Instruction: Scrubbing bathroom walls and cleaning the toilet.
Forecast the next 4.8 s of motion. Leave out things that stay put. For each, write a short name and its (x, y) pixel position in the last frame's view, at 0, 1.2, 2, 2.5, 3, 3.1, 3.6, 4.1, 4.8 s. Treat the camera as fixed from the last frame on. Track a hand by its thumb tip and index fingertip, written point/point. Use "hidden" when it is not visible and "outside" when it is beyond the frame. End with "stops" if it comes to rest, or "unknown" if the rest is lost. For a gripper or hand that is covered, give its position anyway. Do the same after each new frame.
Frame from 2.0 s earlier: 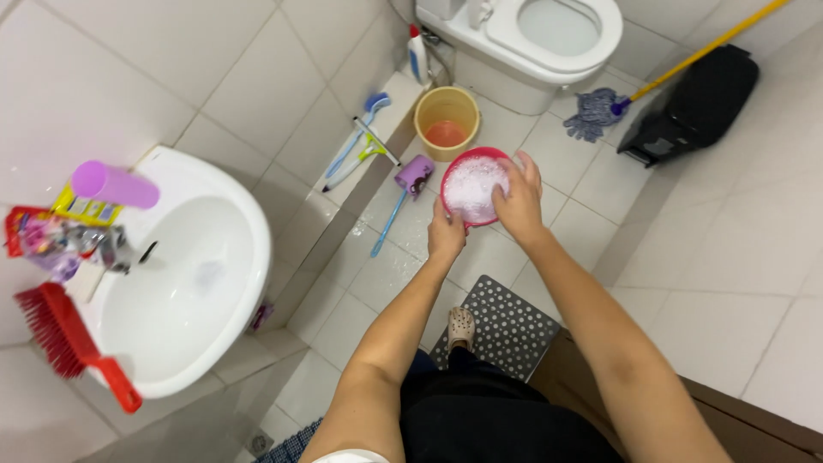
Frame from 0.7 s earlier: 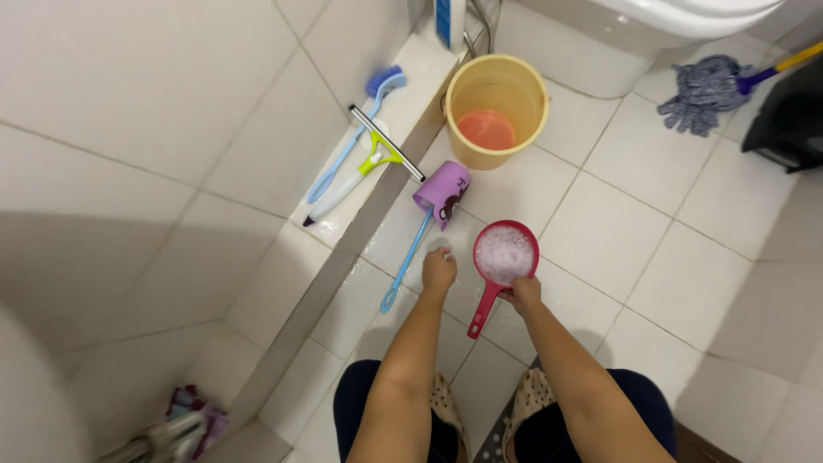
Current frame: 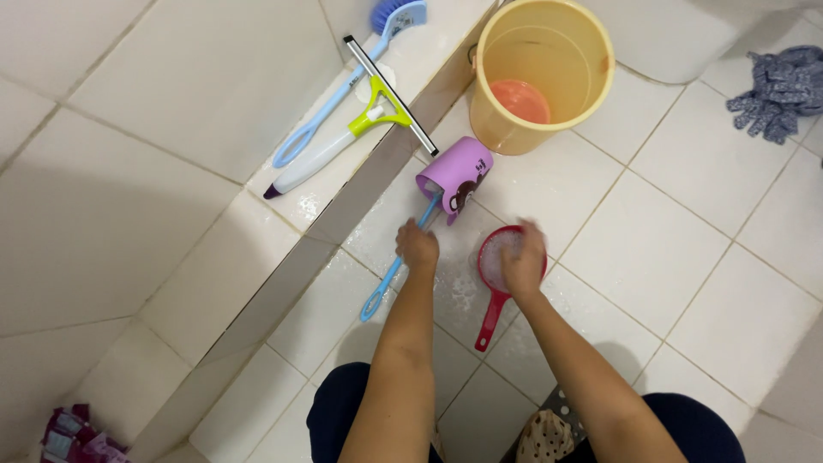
red plastic water dipper: (502, 264) (502, 264) (695, 229) outside hidden hidden outside outside outside
blue toilet brush with round blue-and-white head: (409, 244) (458, 188) (717, 169) hidden hidden hidden outside outside outside
left hand: (430, 236)/(417, 227) (439, 233)/(436, 229) (629, 240)/(615, 236) unknown
right hand: (503, 249)/(523, 224) (520, 285)/(546, 292) (683, 304)/(680, 322) outside unknown

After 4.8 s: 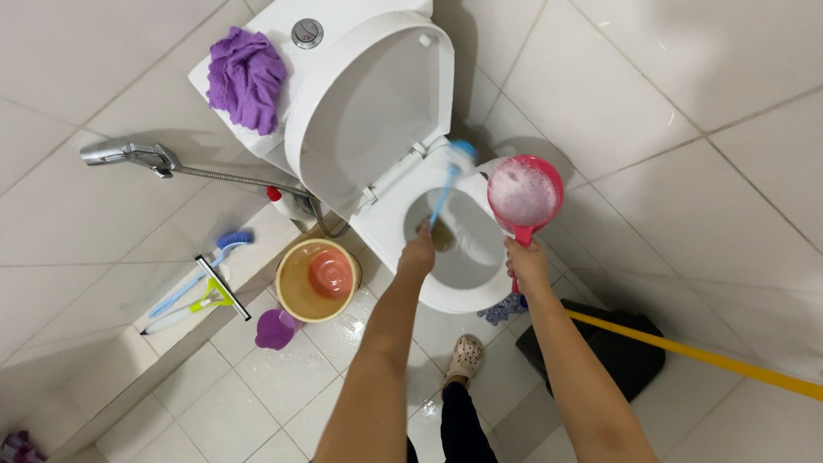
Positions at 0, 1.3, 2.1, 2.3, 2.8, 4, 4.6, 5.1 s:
red plastic water dipper: (525, 197) (527, 222) (435, 186) (429, 194) (433, 245) (558, 306) (591, 255) (579, 227)
blue toilet brush with round blue-and-white head: (444, 197) (461, 207) (370, 214) (359, 226) (372, 263) (509, 292) (525, 263) (483, 214)
left hand: (426, 230)/(424, 226) (445, 248)/(446, 233) (364, 273)/(360, 256) (359, 281)/(354, 264) (353, 311)/(352, 293) (481, 330)/(481, 313) (522, 281)/(522, 277) (490, 227)/(493, 231)
right hand: (505, 240)/(510, 246) (513, 263)/(519, 271) (429, 235)/(432, 238) (422, 243)/(427, 247) (426, 288)/(432, 294) (541, 341)/(545, 352) (573, 294)/(578, 303) (568, 271)/(574, 281)

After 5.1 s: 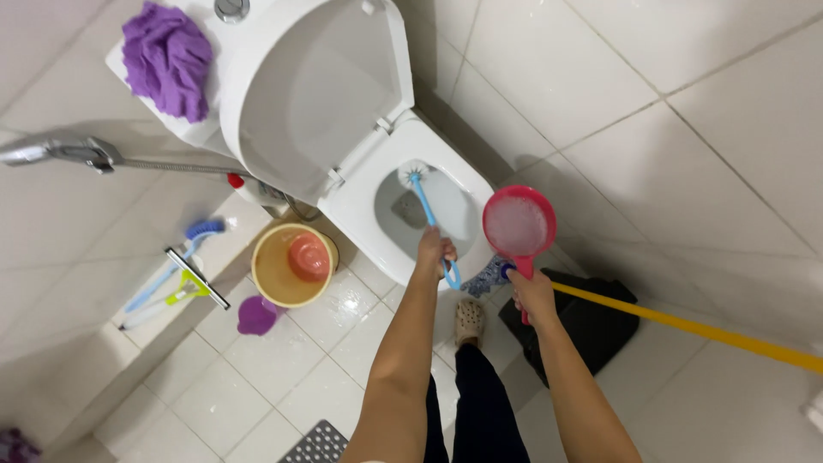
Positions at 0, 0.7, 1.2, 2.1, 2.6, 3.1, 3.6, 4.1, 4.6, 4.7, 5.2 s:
red plastic water dipper: (519, 225) (500, 226) (511, 226) (499, 259) (447, 266) (391, 182) (445, 42) (481, 21) (414, 52) (411, 68) (406, 131)
blue toilet brush with round blue-and-white head: (428, 215) (420, 226) (403, 225) (411, 246) (336, 239) (285, 189) (368, 149) (380, 110) (362, 163) (367, 179) (336, 221)
left hand: (436, 227)/(440, 231) (428, 230)/(431, 230) (408, 237)/(402, 230) (404, 278)/(403, 276) (313, 303)/(313, 288) (278, 279)/(275, 253) (360, 220)/(355, 197) (368, 187)/(364, 169) (360, 231)/(354, 214) (360, 239)/(354, 223) (335, 309)/(331, 292)
right hand: (509, 272)/(516, 281) (502, 273)/(508, 280) (509, 273)/(512, 279) (495, 305)/(502, 315) (449, 311)/(461, 319) (408, 229)/(423, 240) (449, 89)/(464, 102) (482, 70)/(493, 78) (434, 110)/(443, 120) (429, 123)/(437, 131) (428, 186)/(440, 191)

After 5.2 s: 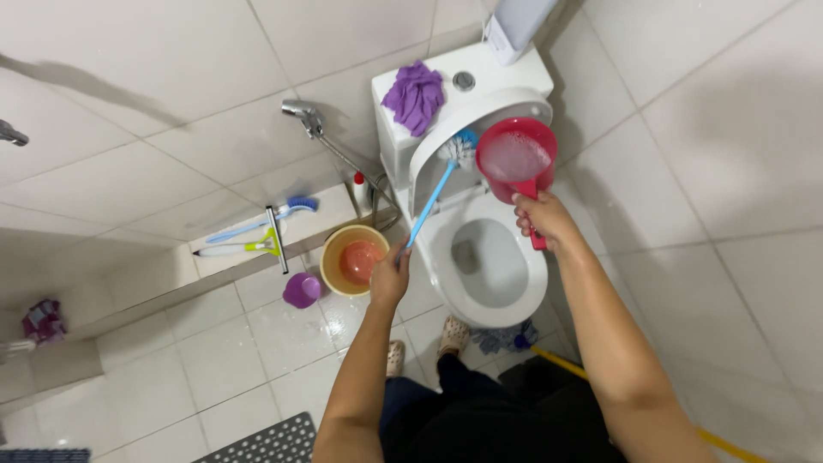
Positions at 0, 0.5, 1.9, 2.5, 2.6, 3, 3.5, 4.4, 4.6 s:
red plastic water dipper: (517, 161) (486, 250) (707, 399) (715, 372) (717, 370) (678, 338) (637, 320) (614, 314) (613, 324)
blue toilet brush with round blue-and-white head: (435, 195) (343, 305) (784, 435) outside outside outside (758, 272) (742, 382) (742, 382)
white toilet seat: (485, 260) (485, 260) (485, 260) (485, 260) (485, 260) (485, 260) (485, 260) (485, 260) (534, 229)
left hand: (407, 252)/(406, 241) (382, 292)/(380, 280) (624, 392)/(619, 363) (647, 322)/(645, 311) (659, 311)/(658, 302) (670, 294)/(671, 287) (645, 275)/(644, 268) (551, 306)/(554, 277) (539, 305)/(546, 283)
right hand: (513, 199)/(519, 205) (478, 287)/(486, 293) (656, 418)/(664, 406) (677, 400)/(680, 391) (678, 395)/(680, 385) (644, 363)/(645, 356) (612, 350)/(613, 346) (585, 346)/(584, 344) (579, 360)/(582, 357)

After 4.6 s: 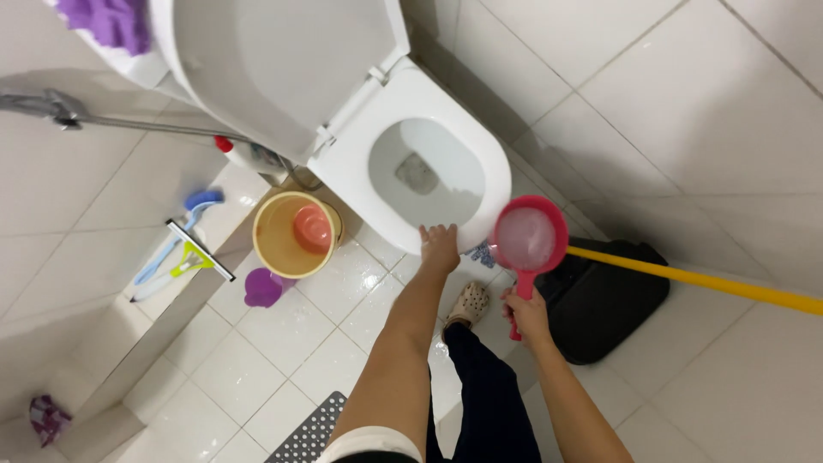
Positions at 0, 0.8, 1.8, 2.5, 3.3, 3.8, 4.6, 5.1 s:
red plastic water dipper: (529, 238) (448, 254) (426, 254) (439, 256) (481, 249) (547, 256) (760, 253) (792, 253)
white toilet seat: (419, 170) (303, 158) (275, 140) (364, 29) stops
left hand: (453, 254)/(449, 226) (292, 202)/(277, 184) (292, 210)/(283, 196) (418, 317)/(430, 326) (529, 328)/(531, 313) (568, 339)/(570, 333) (805, 272)/(780, 284) (802, 278)/(796, 269)
right hand: (508, 298)/(511, 293) (436, 344)/(439, 340) (408, 348)/(412, 341) (414, 358)/(419, 351) (513, 359)/(505, 335) (565, 354)/(560, 347) (773, 280)/(758, 275) outside/(820, 269)

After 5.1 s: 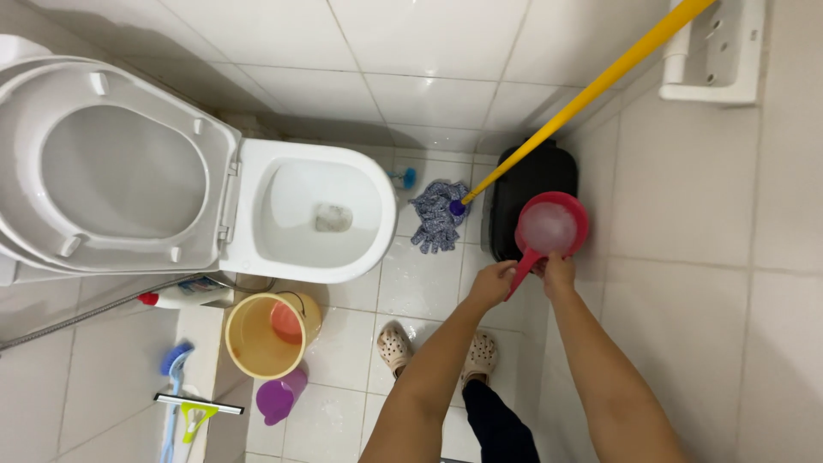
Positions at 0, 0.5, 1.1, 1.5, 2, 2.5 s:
red plastic water dipper: (550, 228) (561, 245) (561, 263) stops
blue toilet brush with round blue-and-white head: (404, 179) (404, 179) (404, 179) (404, 179) (418, 211) (420, 218)
left hand: (513, 269)/(513, 260) (486, 266)/(489, 264) (430, 247)/(433, 240) (409, 219)/(410, 213) (401, 203)/(407, 207) (416, 223)/(417, 222)
right hand: (551, 249)/(549, 244) (547, 266)/(552, 266) (444, 250)/(445, 245) (432, 223)/(432, 215) stops

